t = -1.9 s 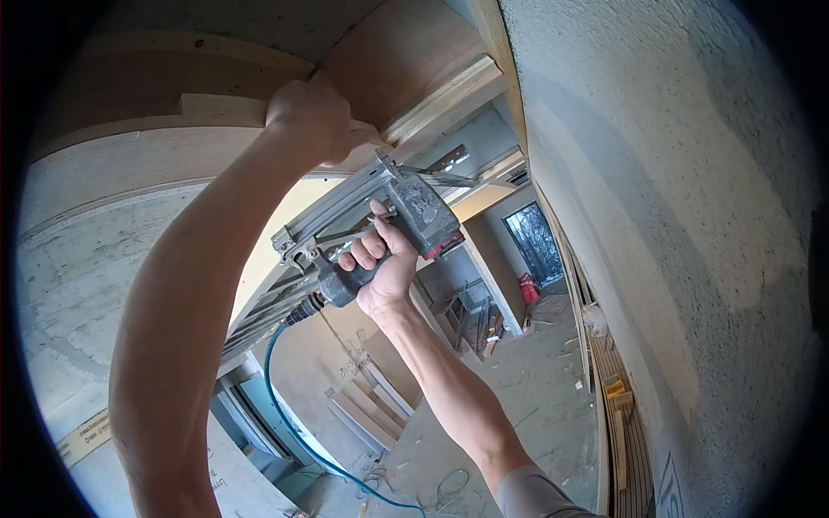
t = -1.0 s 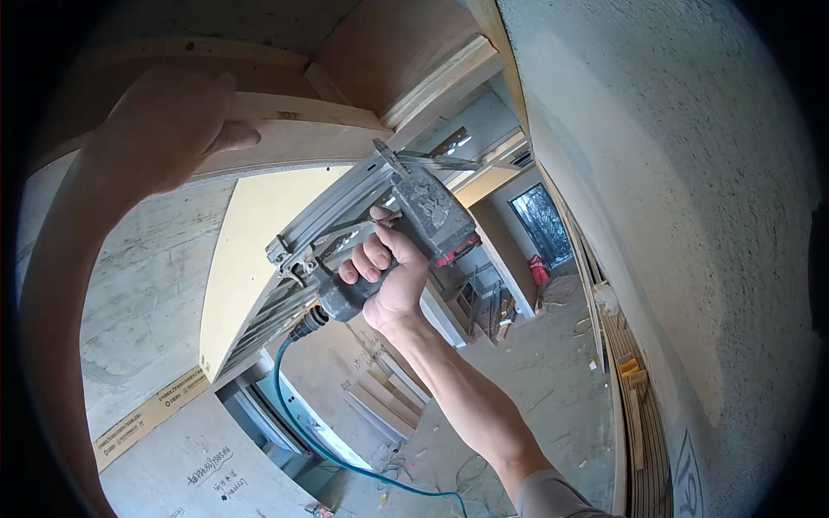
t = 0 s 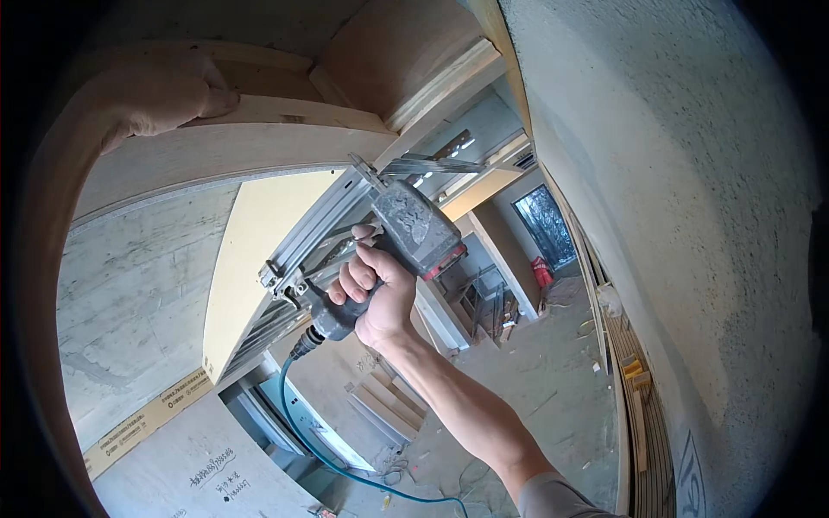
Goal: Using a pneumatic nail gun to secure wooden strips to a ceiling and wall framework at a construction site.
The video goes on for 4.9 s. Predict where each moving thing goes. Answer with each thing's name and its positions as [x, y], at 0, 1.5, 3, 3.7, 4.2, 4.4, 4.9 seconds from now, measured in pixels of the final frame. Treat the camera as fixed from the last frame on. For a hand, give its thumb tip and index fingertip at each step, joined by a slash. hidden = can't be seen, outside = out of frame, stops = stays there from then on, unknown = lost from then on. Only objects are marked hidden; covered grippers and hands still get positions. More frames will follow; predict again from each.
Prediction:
gray pneumatic nail gun with blue hose: [378, 240] [346, 227] [383, 228] [402, 234] [583, 457] outside outside
left hand: [227, 98]/[210, 115] [217, 167]/[226, 91] [158, 211]/[156, 135] [118, 235]/[106, 177] [254, 455]/[251, 444] outside outside
right hand: [365, 244]/[356, 233] [317, 245]/[309, 239] [363, 222]/[365, 237] [388, 249]/[387, 243] [567, 469]/[586, 447] outside outside

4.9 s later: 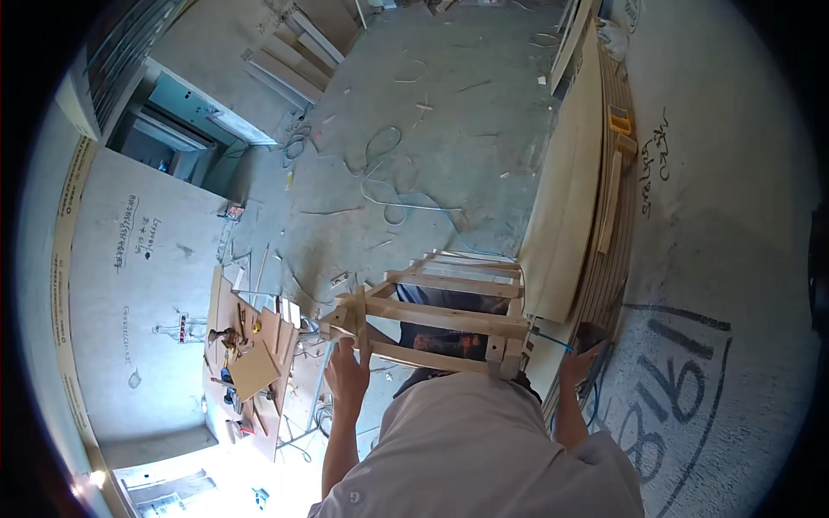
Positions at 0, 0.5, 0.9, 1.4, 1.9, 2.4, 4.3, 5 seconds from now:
gray pneumatic nail gun with blue hose: [587, 344] [573, 374] [563, 366] hidden hidden hidden hidden [569, 384]
short thin wooden strip: [360, 317] [375, 324] [356, 327] [344, 335] [371, 357] [348, 429] hidden hidden
left hand: [367, 346]/[353, 343] [355, 347]/[349, 346] [356, 348]/[348, 346] [391, 333]/[383, 325] [394, 362]/[390, 353] [380, 432]/[379, 432] [384, 377]/[380, 376] [312, 309]/[312, 304]
right hand: [575, 350]/[602, 343] [553, 382]/[585, 371] [548, 376]/[580, 363] [605, 273]/[618, 264] [447, 278]/[454, 268] [447, 273]/[467, 268] [490, 257]/[501, 249] [385, 337]/[389, 335]

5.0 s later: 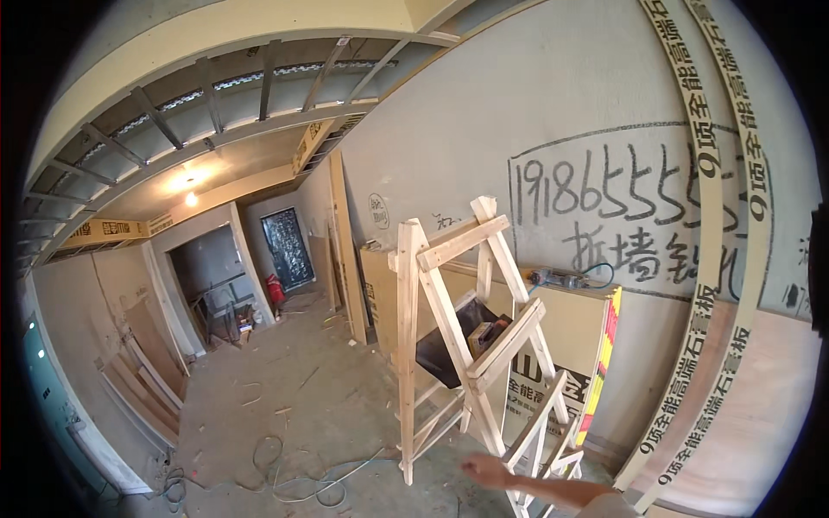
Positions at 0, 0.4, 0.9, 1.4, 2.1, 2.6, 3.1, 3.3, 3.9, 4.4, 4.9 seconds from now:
short thin wooden strip: hidden hidden hidden hidden [462, 469] [408, 207] [422, 227] [431, 230] [432, 238] [432, 245] hidden
long wooden batten: hidden hidden hidden outside [455, 436] [418, 176] [424, 212] [432, 216] [427, 226] [419, 241] [452, 203]
long wooden batten: hidden hidden hidden hidden [462, 438] [422, 183] [427, 214] [435, 218] [434, 231] [432, 242] [466, 216]
left hand: outside outside outside outside [448, 464]/[445, 444] [390, 212]/[390, 188] [412, 234]/[406, 220] [417, 236]/[412, 221] [421, 235]/[406, 225] [424, 253]/[408, 233] [456, 208]/[446, 199]
right hand: [468, 467]/[468, 466] outside outside outside outside [602, 471]/[599, 472] [537, 241]/[535, 237] [490, 187]/[487, 185] [476, 239]/[474, 237] [486, 232]/[484, 228] [485, 216]/[477, 212]

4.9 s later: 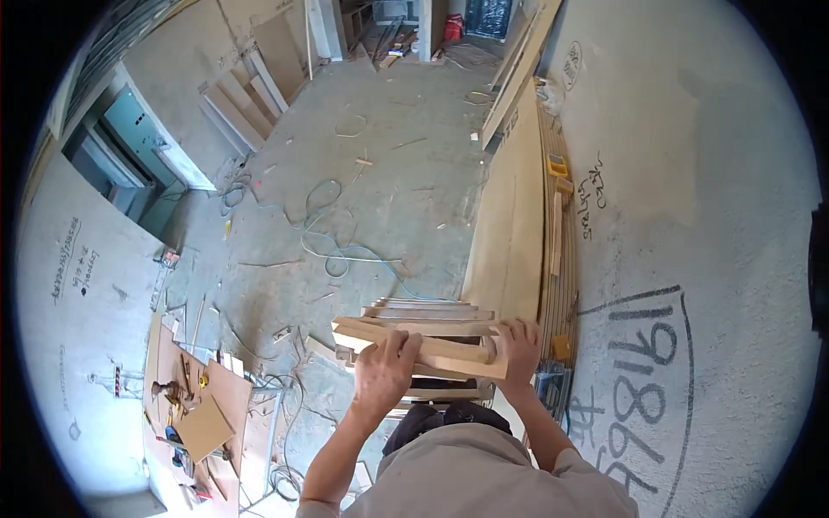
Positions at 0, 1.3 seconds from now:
long wooden batten: [414, 344] [394, 347]
long wooden batten: [422, 359] [498, 296]
left hand: [408, 356]/[414, 334] [426, 354]/[416, 346]
right hand: [495, 338]/[496, 325] [496, 294]/[495, 290]

